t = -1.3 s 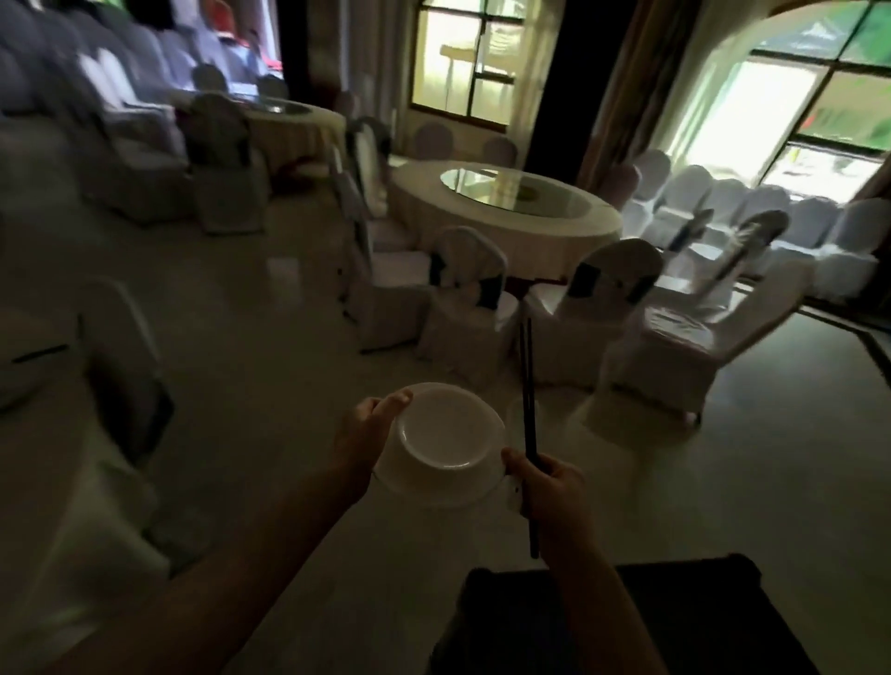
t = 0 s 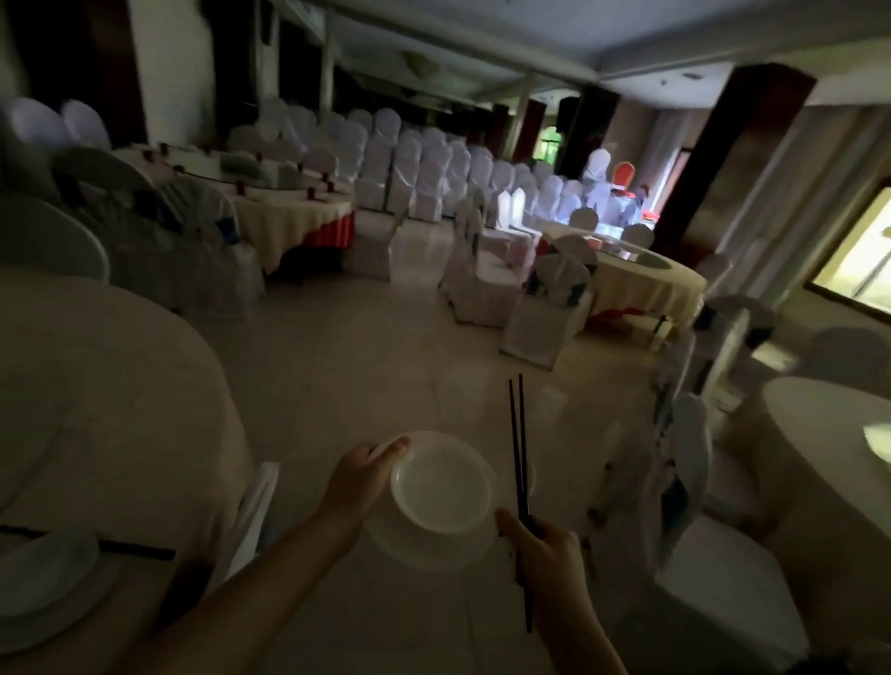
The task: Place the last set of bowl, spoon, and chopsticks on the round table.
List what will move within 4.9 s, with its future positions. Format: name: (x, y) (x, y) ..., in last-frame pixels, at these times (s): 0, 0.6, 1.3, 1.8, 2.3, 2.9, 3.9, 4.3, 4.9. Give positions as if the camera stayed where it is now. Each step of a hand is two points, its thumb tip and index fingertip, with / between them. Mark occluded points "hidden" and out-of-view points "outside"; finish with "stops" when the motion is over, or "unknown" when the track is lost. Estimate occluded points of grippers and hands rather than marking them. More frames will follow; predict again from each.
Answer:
white bowl with plate: (439, 494) (372, 334) (293, 262) (220, 227) (139, 201) (51, 181) outside outside outside
white ceramic spoon: (529, 487) (421, 309) (322, 238) (246, 201) (159, 173) (59, 156) outside outside outside
pair of black chopsticks: (522, 501) (418, 315) (327, 241) (250, 203) (164, 176) (54, 159) outside outside outside
left hand: (403, 439)/(402, 461) (343, 304)/(345, 318) (270, 235)/(273, 248) (196, 205)/(200, 215) (111, 178)/(114, 188) (34, 166)/(40, 174) outside outside outside
right hand: (497, 512)/(495, 541) (407, 325)/(409, 335) (320, 249)/(325, 256) (246, 211)/(249, 216) (162, 184)/(167, 188) (61, 167)/(65, 169) outside outside outside

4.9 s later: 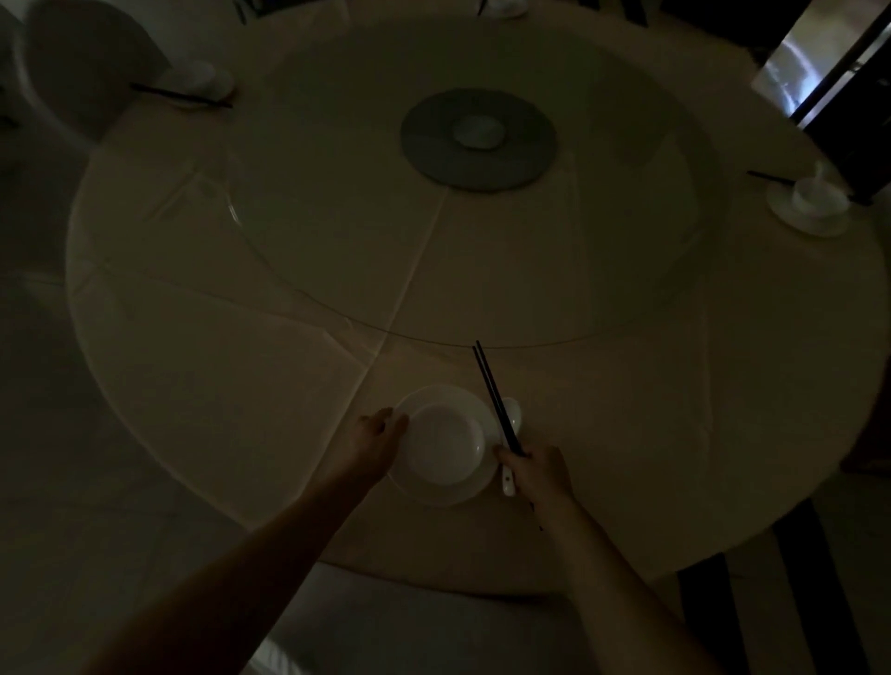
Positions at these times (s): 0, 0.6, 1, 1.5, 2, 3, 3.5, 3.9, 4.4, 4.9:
white ceramic spoon: (510, 434) (546, 428) (488, 425) (460, 441) stops
pair of black chopsticks: (510, 434) (545, 433) (525, 425) (506, 423) (505, 423) (552, 457) (538, 464) (502, 461) (480, 451) (481, 452)
left hand: (405, 410)/(406, 421) (383, 426)/(372, 422) (359, 443)/(355, 441) (385, 444)/(387, 452) (398, 449)/(401, 451) (444, 502)/(438, 521) (527, 551)/(527, 543) (495, 547)/(492, 560) (473, 539)/(464, 554) (475, 540)/(466, 557)
right hand: (495, 449)/(499, 464) (532, 451)/(524, 461) (506, 445)/(508, 467) (485, 443)/(488, 452) (481, 442)/(488, 451) (539, 465)/(525, 478) (522, 484)/(503, 497) (489, 505)/(484, 514) (471, 499)/(473, 509) (472, 497)/(472, 506)

